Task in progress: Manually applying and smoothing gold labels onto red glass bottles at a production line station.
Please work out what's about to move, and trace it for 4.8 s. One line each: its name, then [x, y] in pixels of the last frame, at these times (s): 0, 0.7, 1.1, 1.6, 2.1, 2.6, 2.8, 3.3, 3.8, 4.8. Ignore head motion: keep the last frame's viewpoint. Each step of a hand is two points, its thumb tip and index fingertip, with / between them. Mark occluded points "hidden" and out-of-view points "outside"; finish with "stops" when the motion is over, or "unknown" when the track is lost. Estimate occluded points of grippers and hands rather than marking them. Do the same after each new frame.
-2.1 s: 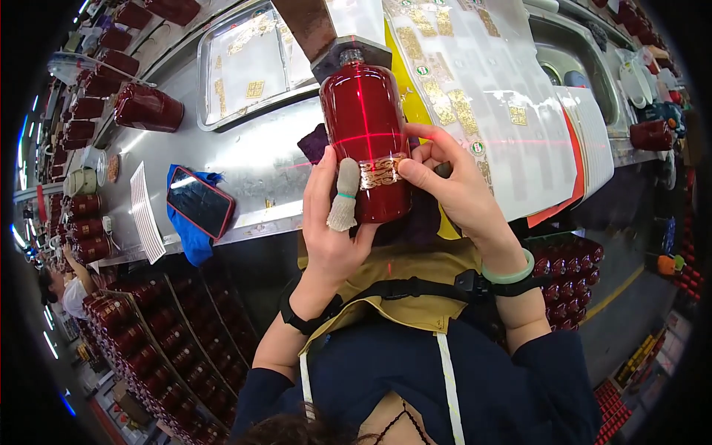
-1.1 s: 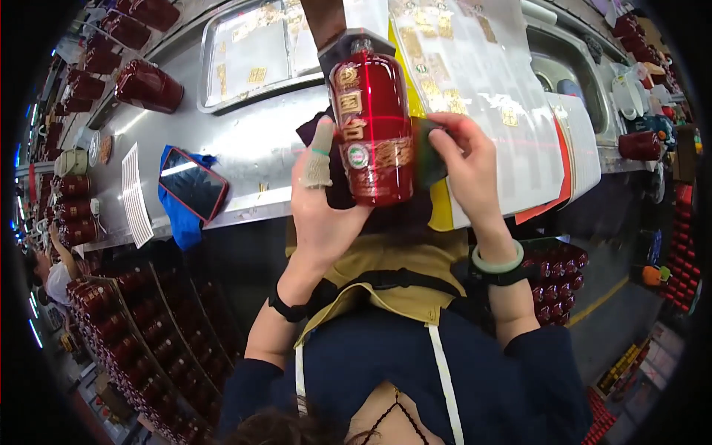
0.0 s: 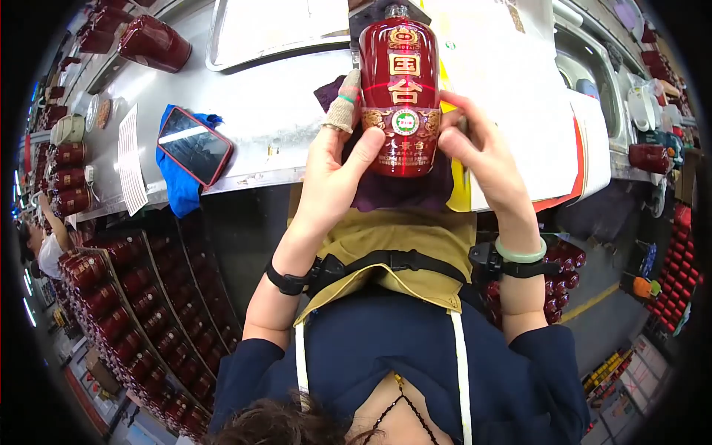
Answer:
dark green scraper card: hidden [426, 183] [406, 199] [435, 142] [461, 148] [444, 149] [447, 149] [441, 148] [426, 137] [419, 76]
left hand: [384, 135]/[354, 83] [393, 201]/[390, 118] [401, 174]/[348, 90] [402, 161]/[356, 78] [389, 115]/[365, 72] [370, 109]/[359, 76] [384, 113]/[362, 74] [378, 116]/[360, 79] [391, 162]/[370, 87] [406, 172]/[342, 89]
right hand: [431, 141]/[437, 98] [443, 208]/[421, 196] [425, 211]/[406, 199] [445, 181]/[428, 163] [467, 139]/[472, 117] [448, 135]/[453, 115] [450, 134]/[455, 114] [445, 134]/[451, 116] [426, 122]/[434, 106] [436, 110]/[428, 97]

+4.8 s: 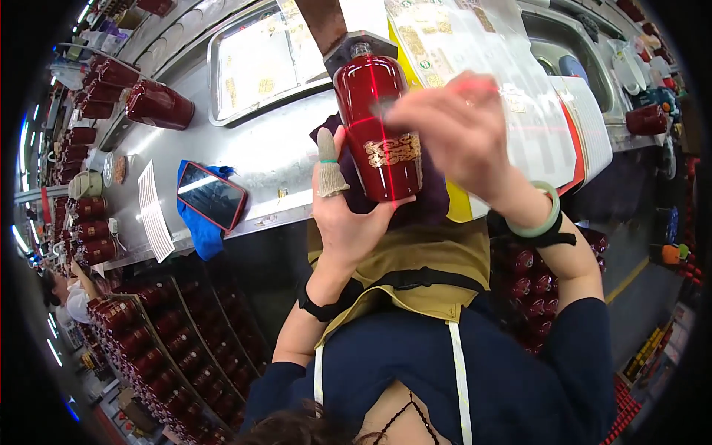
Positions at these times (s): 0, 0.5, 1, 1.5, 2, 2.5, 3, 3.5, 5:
dark green scraper card: [386, 109] [455, 71] [411, 124] [378, 197] [489, 96] [415, 172] [431, 171] [419, 152] [407, 160]
left hand: [404, 194]/[330, 130] [403, 199]/[375, 138] [400, 187]/[369, 140] [384, 191]/[348, 136] [405, 195]/[386, 134] [388, 192]/[374, 155] [375, 196]/[378, 174] [382, 190]/[354, 151] [394, 186]/[353, 138]
right hand: [408, 135]/[397, 126] [456, 89]/[461, 72] [438, 147]/[429, 136] [406, 170]/[394, 163] [488, 100]/[498, 84] [433, 189]/[414, 182] [445, 180]/[437, 165] [429, 195]/[407, 179] [415, 178]/[399, 169]

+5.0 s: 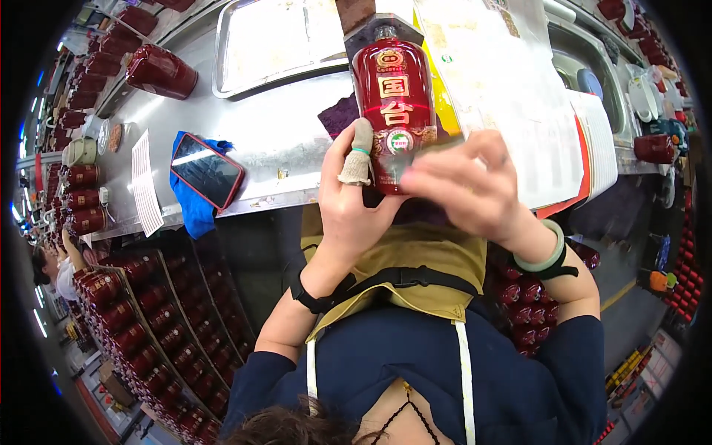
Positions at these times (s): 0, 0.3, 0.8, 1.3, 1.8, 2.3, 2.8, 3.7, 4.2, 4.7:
dark green scraper card: [425, 155] [432, 133] [443, 161] [455, 138] [487, 146] [485, 128] [464, 147] [447, 156] [448, 147] [449, 143]
left hand: [401, 179]/[367, 124] [398, 182]/[363, 125] [394, 183]/[370, 128] [395, 179]/[377, 130] [406, 182]/[399, 129] [416, 193]/[405, 129] [395, 183]/[378, 132] [411, 191]/[376, 132] [357, 137]/[351, 103] [397, 141]/[357, 93]
right hand: [430, 175]/[415, 163] [435, 164]/[418, 154] [456, 169]/[448, 154] [408, 140]/[434, 132] [472, 108]/[461, 118] [458, 113]/[457, 112] [429, 152]/[435, 139] [455, 136]/[453, 121] [427, 140]/[447, 118] [432, 141]/[453, 119]

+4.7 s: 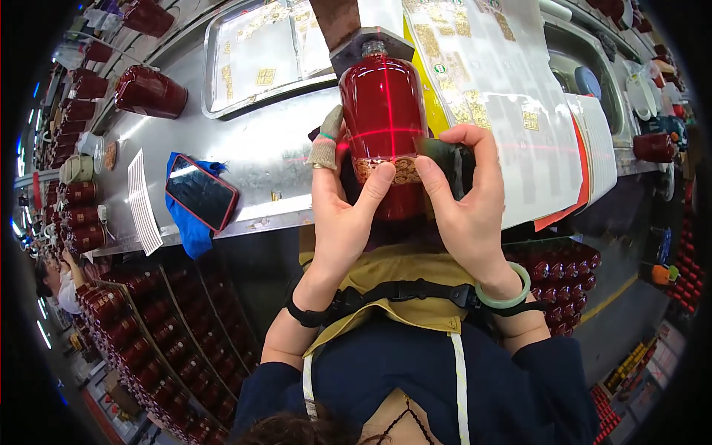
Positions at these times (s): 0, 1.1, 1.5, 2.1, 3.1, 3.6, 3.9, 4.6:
dark green scraper card: [442, 164] [466, 144] [466, 135] [404, 229] [419, 188] [428, 109] [382, 177] [407, 185]
left hand: [388, 163]/[346, 112] [424, 208]/[421, 159] [397, 203]/[351, 140] [404, 199]/[351, 136] [390, 196]/[351, 137] [392, 196]/[353, 137] [385, 195]/[349, 138] [392, 202]/[352, 142]
right hand: [424, 163]/[446, 139] [476, 139]/[480, 114] [466, 136]/[478, 113] [434, 217]/[415, 211] [426, 236]/[411, 219] [421, 144]/[417, 132] [400, 187]/[384, 174] [419, 212]/[405, 211]

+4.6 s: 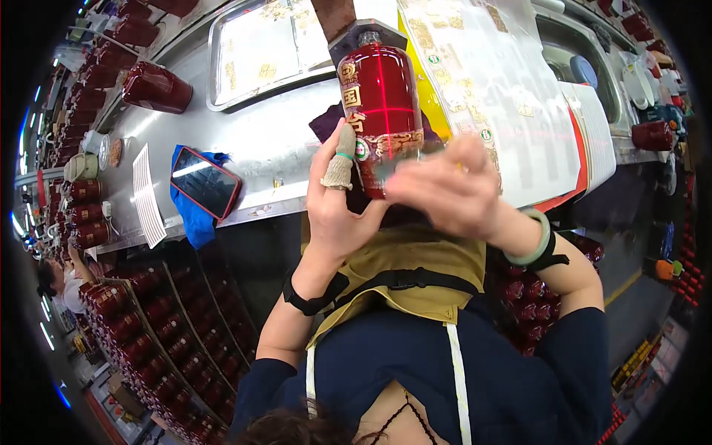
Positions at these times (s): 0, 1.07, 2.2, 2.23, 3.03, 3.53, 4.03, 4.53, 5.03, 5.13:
dark green scraper card: [403, 165] [464, 135] [397, 214] [405, 192] [430, 136] [366, 204] [469, 82] [574, 127] hidden hidden
left hand: [391, 187]/[350, 126] [389, 189]/[390, 131] [388, 183]/[346, 124] [390, 184]/[348, 125] [386, 185]/[360, 138] [385, 184]/[337, 130] [374, 192]/[380, 169] [376, 188]/[347, 128] stops
right hand: [415, 191]/[401, 188] [455, 146]/[465, 126] [433, 211]/[412, 202] [435, 205]/[415, 192] [432, 191]/[414, 165] [394, 187]/[377, 188] [474, 78]/[475, 50] [548, 113]/[560, 128] [573, 103]/[569, 93] [576, 104]/[572, 96]

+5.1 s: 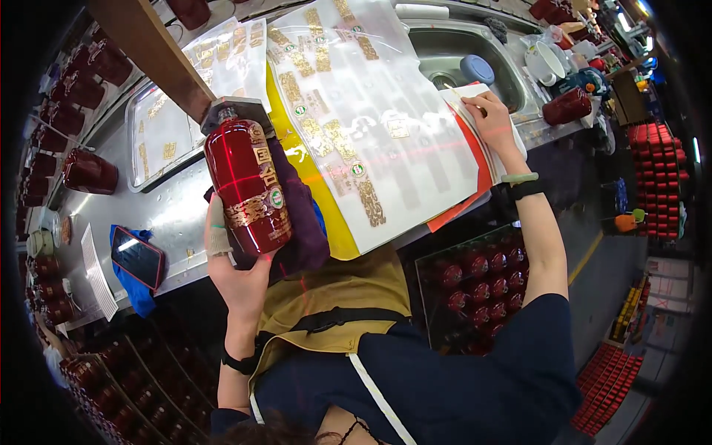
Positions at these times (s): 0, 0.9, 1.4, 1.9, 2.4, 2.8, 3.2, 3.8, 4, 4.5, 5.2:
dark green scraper card: hidden hidden hidden [316, 240] [329, 230] [329, 232] [328, 232] [328, 232] [328, 232] [329, 230] [342, 221]
thin gold label strip: hidden hidden [379, 148] [271, 245] [279, 241] [281, 242] [281, 242] [280, 243] [280, 242] [282, 241] [296, 235]
left hand: [271, 241]/[222, 199] [276, 236]/[224, 194] [288, 236]/[226, 191] [251, 250]/[227, 213] [259, 245]/[227, 209] [266, 245]/[230, 210] [267, 243]/[230, 210] [267, 245]/[229, 210] [269, 244]/[228, 210] [282, 259]/[258, 241] [273, 245]/[266, 237]
right hand: [469, 105]/[464, 99] [471, 74]/[471, 79] [394, 159]/[398, 156] [284, 248]/[291, 243] [290, 238]/[303, 233] [290, 238]/[304, 234] [289, 236]/[303, 234] [288, 237]/[302, 235] [288, 237]/[305, 236] [288, 236]/[308, 234] [306, 230]/[320, 226]

